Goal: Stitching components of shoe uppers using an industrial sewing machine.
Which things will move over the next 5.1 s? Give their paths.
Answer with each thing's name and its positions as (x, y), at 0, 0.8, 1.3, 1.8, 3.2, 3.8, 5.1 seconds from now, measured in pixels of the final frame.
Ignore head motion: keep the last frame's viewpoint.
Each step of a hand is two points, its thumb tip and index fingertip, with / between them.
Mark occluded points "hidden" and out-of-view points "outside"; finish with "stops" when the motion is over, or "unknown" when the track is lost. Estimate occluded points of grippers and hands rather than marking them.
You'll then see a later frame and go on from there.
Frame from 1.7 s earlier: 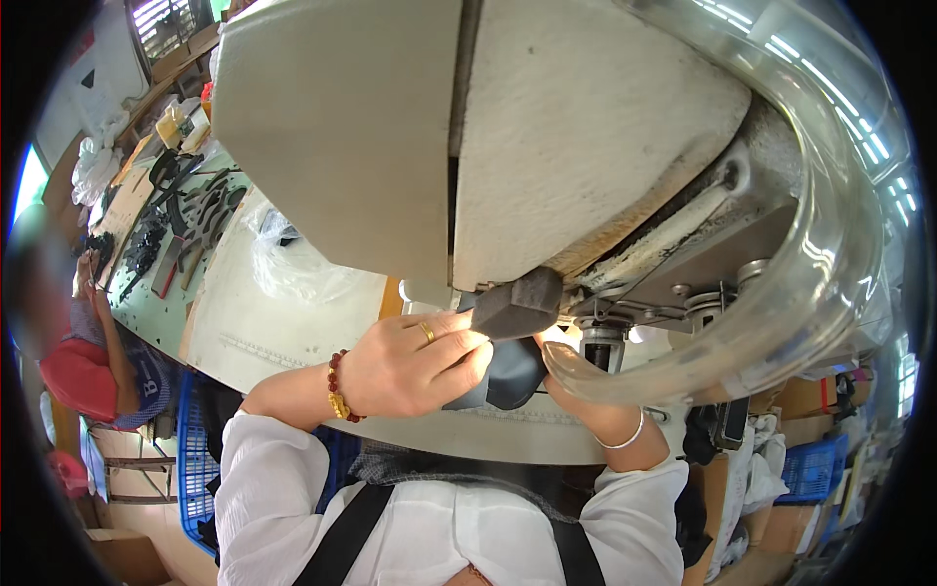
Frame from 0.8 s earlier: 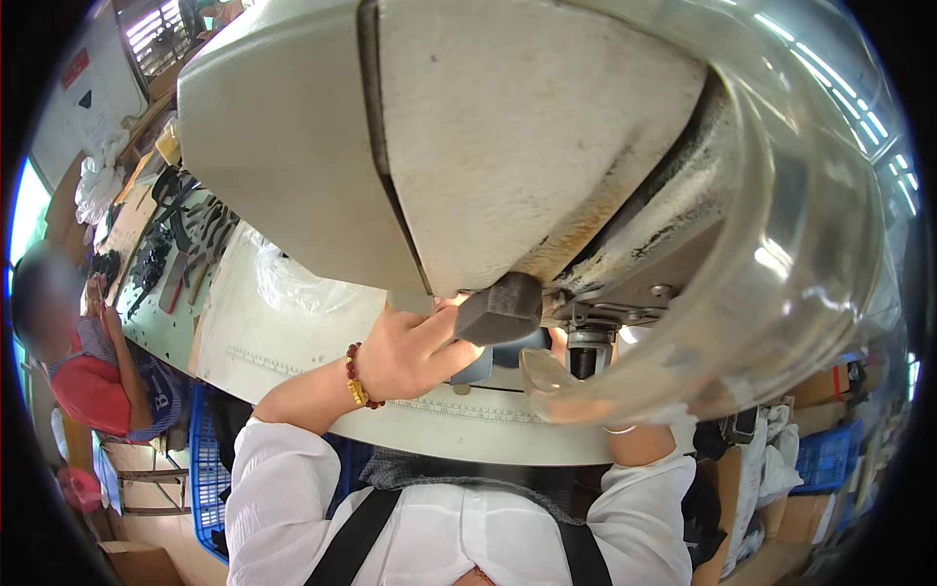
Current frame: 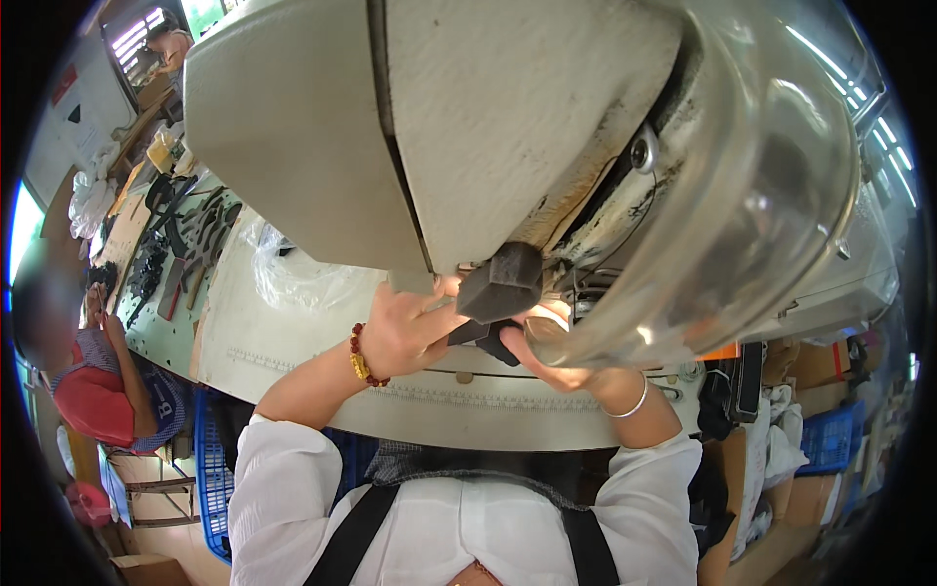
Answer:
grey and black shoe upper: (490, 338) (500, 338) (515, 342) (515, 333) (510, 316) (519, 290) (675, 527)
left hand: (442, 335)/(469, 309) (456, 337)/(468, 332) (467, 343)/(480, 338) (459, 335)/(464, 327) (456, 294)/(466, 297) (460, 286)/(466, 289) (231, 298)/(237, 286)
right hand: (526, 324)/(508, 314) (517, 343)/(504, 341) (554, 317)/(549, 306) (554, 334)/(551, 325) (547, 292)/(547, 286) (557, 286)/(555, 271) (727, 514)/(753, 516)

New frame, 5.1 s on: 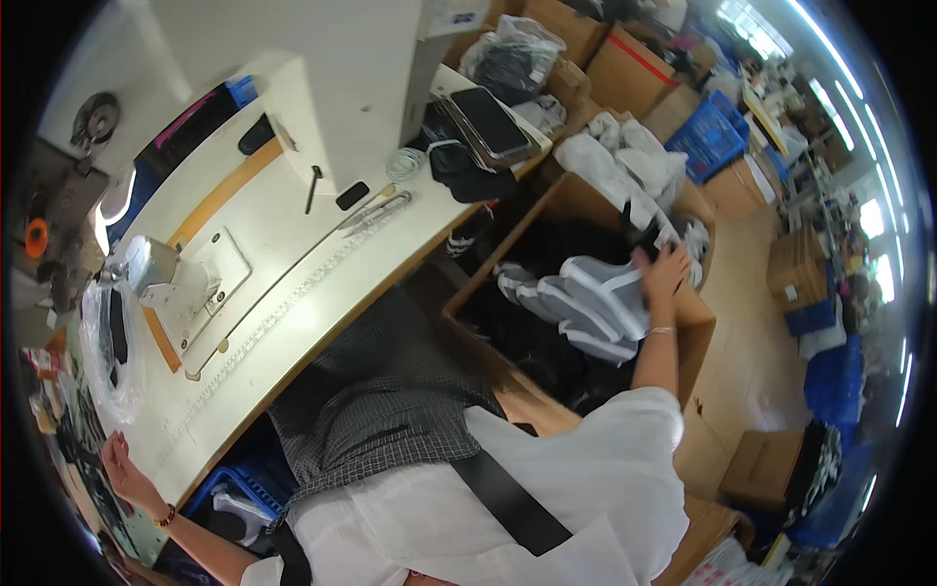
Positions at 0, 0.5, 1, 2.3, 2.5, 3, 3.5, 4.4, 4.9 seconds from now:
grey and black shoe upper: hidden (256, 519) (263, 514) (253, 334) (244, 324) (254, 323) (232, 333) (214, 326) (234, 338)
black and grey trim strip: hidden hidden hidden hidden hidden hidden (121, 335) (212, 346) (196, 345)
left hand: (116, 444)/(113, 434) (229, 585)/outside (240, 531)/(251, 540) (157, 288)/(181, 284) (146, 289)/(177, 282) (143, 311)/(132, 318) (126, 344)/(117, 346) (173, 333)/(162, 298) (162, 322)/(158, 305)
right hand: (637, 250)/(667, 234) (557, 247)/(558, 224) (326, 417)/(282, 419) (202, 287)/(170, 271) (184, 266)/(161, 266) (202, 227)/(183, 234) (187, 246)/(157, 252) (178, 332)/(199, 347) (188, 259)/(174, 247)

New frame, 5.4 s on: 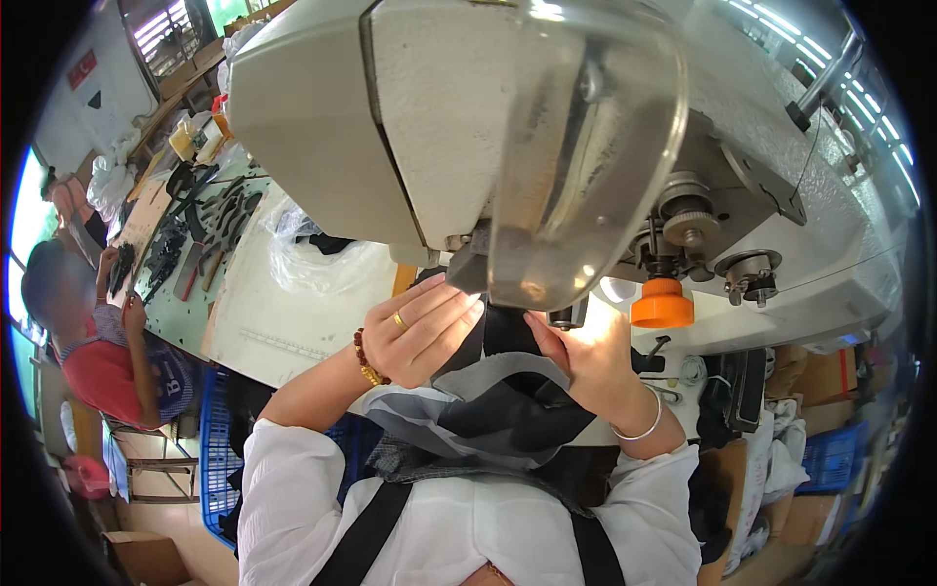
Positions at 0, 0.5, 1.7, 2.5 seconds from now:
left hand: (466, 315)/(467, 309) (451, 327)/(470, 307) (461, 317)/(462, 311) (463, 316)/(468, 307)
right hand: (535, 327)/(525, 310) (537, 327)/(531, 306) (551, 344)/(552, 350) (536, 362)/(558, 365)

